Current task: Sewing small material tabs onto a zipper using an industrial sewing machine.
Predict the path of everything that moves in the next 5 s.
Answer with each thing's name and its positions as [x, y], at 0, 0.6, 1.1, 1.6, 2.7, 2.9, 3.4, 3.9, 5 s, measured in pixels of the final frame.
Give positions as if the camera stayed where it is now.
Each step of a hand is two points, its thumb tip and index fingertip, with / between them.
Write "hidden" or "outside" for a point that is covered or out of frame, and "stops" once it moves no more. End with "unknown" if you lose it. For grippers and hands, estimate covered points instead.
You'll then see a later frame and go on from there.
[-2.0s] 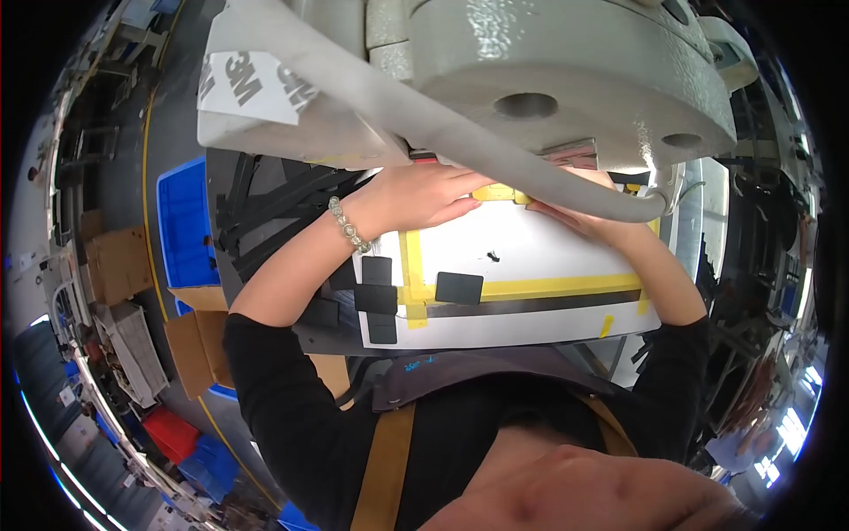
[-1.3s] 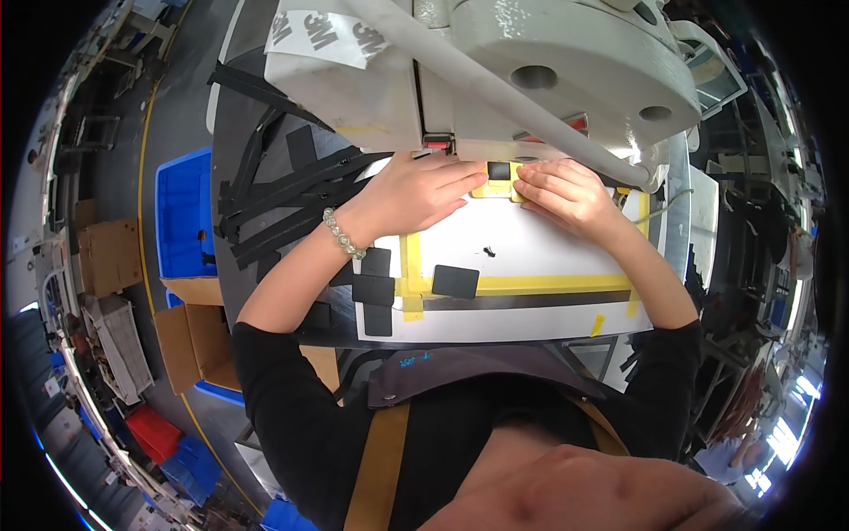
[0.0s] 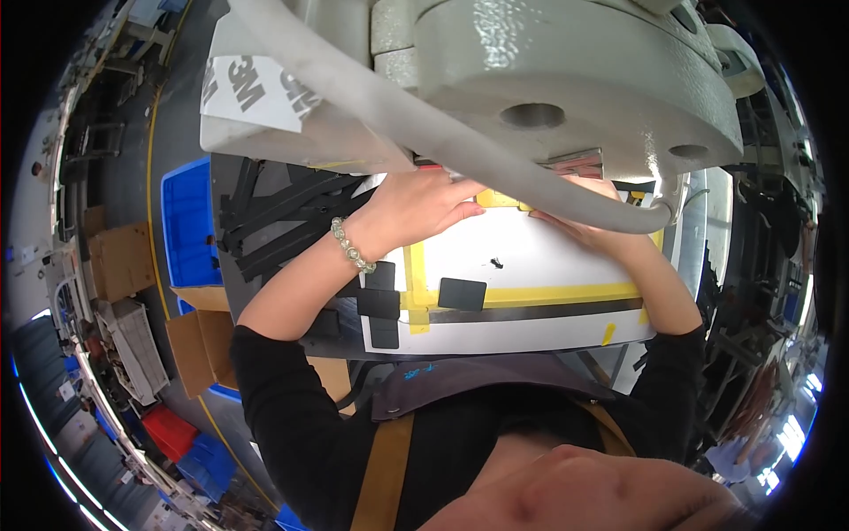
black zipper with end tab: hidden hidden hidden hidden hidden hidden hidden [322, 206] [353, 217]
black zipper with end tab: hidden hidden hidden hidden hidden hidden [636, 164] [613, 174] [594, 173]
left hand: [478, 210]/[481, 185] [481, 207]/[508, 175] [480, 202]/[499, 170] [483, 204]/[505, 172] [464, 192]/[453, 153] [469, 182]/[445, 145] [481, 180]/[438, 149] [420, 207]/[432, 144] [413, 213]/[413, 166]
right hand: [539, 215]/[534, 190] [540, 209]/[529, 191] [541, 205]/[532, 187] [541, 208]/[532, 189] [531, 194]/[523, 177] [533, 191]/[527, 173] [536, 186]/[531, 167] [536, 204]/[531, 184] [585, 165]/[597, 132]

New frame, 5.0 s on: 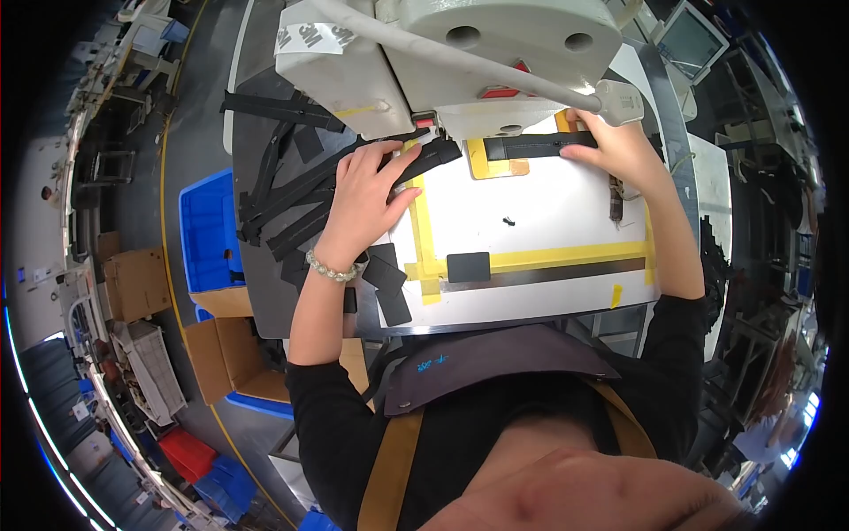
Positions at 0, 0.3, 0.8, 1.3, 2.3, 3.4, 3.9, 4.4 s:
black zipper with end tab: [365, 196] [364, 196] [358, 201] [377, 212] [419, 215] [392, 255] [402, 241] [412, 237]
black zipper with end tab: [577, 142] [579, 142] [575, 136] [564, 145] [614, 174] [577, 201] [596, 219] [574, 243]
left hand: [419, 191]/[416, 150] [414, 179]/[410, 149] [407, 173]/[407, 168] [438, 199]/[443, 182] [471, 203]/[486, 191] [441, 265]/[437, 255] [483, 188]/[488, 162] [500, 189]/[502, 184]
right hand: [567, 136]/[573, 105] [565, 139]/[581, 135] [564, 106]/[569, 126] [522, 139]/[536, 131] [592, 177]/[615, 175] [511, 205]/[521, 190] [548, 209]/[519, 179] [545, 203]/[521, 190]

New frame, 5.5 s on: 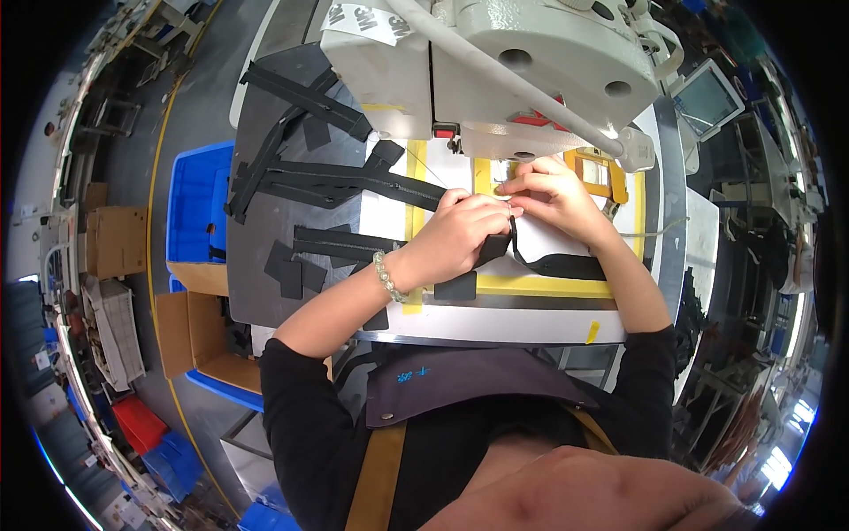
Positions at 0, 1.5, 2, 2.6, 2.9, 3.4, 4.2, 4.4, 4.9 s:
black zipper with end tab: [409, 252] [408, 252] [409, 253] [412, 265] [398, 254] [382, 229] [369, 226] stops
black zipper with end tab: [560, 265] [566, 262] [568, 252] [535, 276] [531, 279] [517, 291] [448, 300] [436, 294] [443, 294]
left hand: [483, 234]/[502, 233] [479, 237]/[505, 233] [495, 236]/[500, 233] [439, 200]/[452, 222] [416, 193]/[412, 181] [394, 163]/[418, 147] [457, 208]/[480, 235] [463, 201]/[481, 218] [482, 227]/[488, 214]
right hand: [516, 205]/[511, 190] [524, 200]/[509, 184] [533, 170]/[536, 165] [514, 201]/[507, 182] [508, 234]/[504, 175] [506, 257]/[502, 206] [453, 273]/[442, 277] [442, 270]/[425, 275] [505, 231]/[498, 243]

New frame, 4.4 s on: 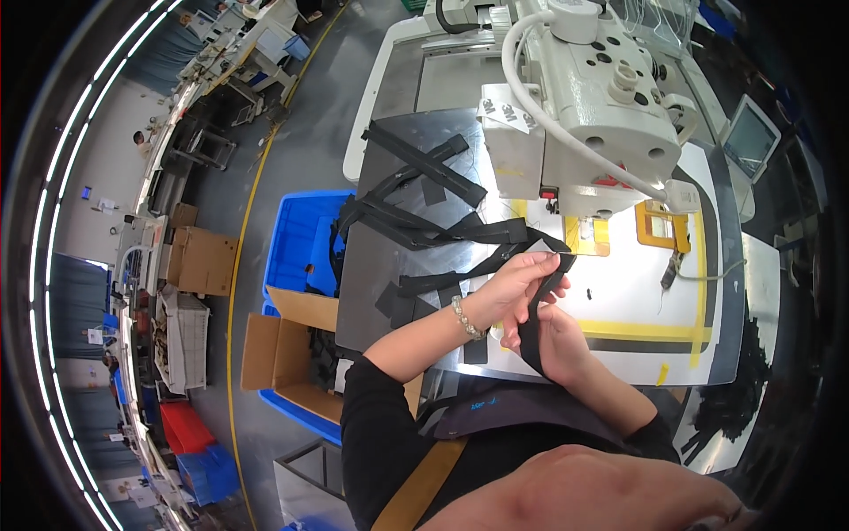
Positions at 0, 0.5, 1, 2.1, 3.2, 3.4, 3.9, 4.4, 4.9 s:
black zipper with end tab: [531, 332] [539, 330] [562, 321] [571, 317] [566, 330] [567, 331] [569, 331] [555, 319] [528, 320]
left hand: [555, 253]/[570, 270] [571, 275]/[575, 265] [573, 289]/[572, 292] [568, 302]/[572, 291] [573, 298]/[578, 288] [576, 300]/[581, 286] [576, 302]/[581, 286] [556, 271]/[563, 263] [538, 289]/[548, 269]
right hand: [537, 311]/[523, 314] [590, 278]/[584, 290] [591, 275]/[583, 280] [600, 269]/[590, 279] [601, 259]/[589, 269] [603, 258]/[590, 267] [612, 256]/[590, 266] [620, 260]/[616, 255] [590, 303]/[597, 292]

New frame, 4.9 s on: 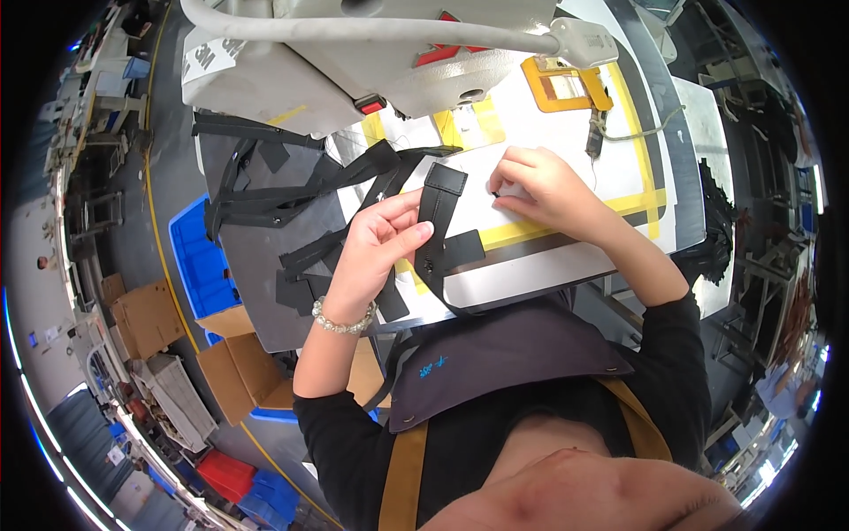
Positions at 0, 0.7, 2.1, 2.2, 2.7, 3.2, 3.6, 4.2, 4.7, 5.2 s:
black zipper with end tab: [358, 223] [358, 223] [358, 223] [358, 223] [358, 223] [358, 223] [358, 223] [358, 223] [425, 246] [375, 246]
black zipper with end tab: [430, 263] [312, 202] [320, 199] [320, 199] [320, 199] [320, 199] [320, 204] [316, 204] [371, 255] [320, 193]
small black scrap: [496, 195] [500, 198] [599, 221] hidden hidden hidden hidden hidden hidden hidden
left hand: [429, 221]/[435, 187] [284, 248]/[261, 208] [368, 275]/[341, 253] [365, 273]/[342, 250] [362, 261]/[350, 241] [369, 261]/[362, 241] [371, 188]/[354, 158] [382, 157]/[364, 154] [441, 211]/[453, 206] [364, 227]/[356, 198]
right hand: [505, 204]/[508, 190] [510, 198]/[512, 194] [585, 223]/[590, 218] [602, 259]/[605, 252] [644, 308]/[645, 303] [638, 316]/[628, 284] [585, 292]/[566, 256] [492, 285]/[481, 262] [472, 185]/[447, 179] [445, 192]/[429, 175]

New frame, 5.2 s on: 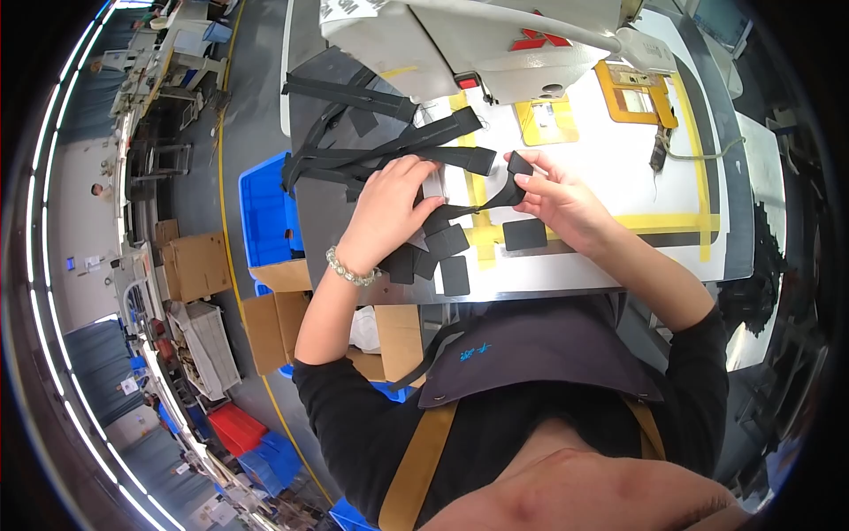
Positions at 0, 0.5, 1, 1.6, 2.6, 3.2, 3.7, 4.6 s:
black zipper with end tab: [448, 212] [437, 205] [441, 212] [482, 214] [496, 209] [494, 209] [497, 211] [402, 153]
black zipper with end tab: [405, 157] [376, 133] [404, 141] stops
left hand: [438, 199]/[435, 170] [411, 183]/[397, 141] [361, 185]/[332, 160] [503, 163]/[493, 166] [507, 163]/[498, 168] [506, 166]/[499, 167] [510, 168]/[505, 163] [404, 193]/[377, 147]
right hand: [519, 176]/[506, 161] [487, 170]/[499, 138] [473, 157]/[473, 139] [513, 176]/[496, 137] [528, 187]/[511, 147] [529, 186]/[509, 145] [533, 183]/[514, 138] [547, 242]/[537, 210]

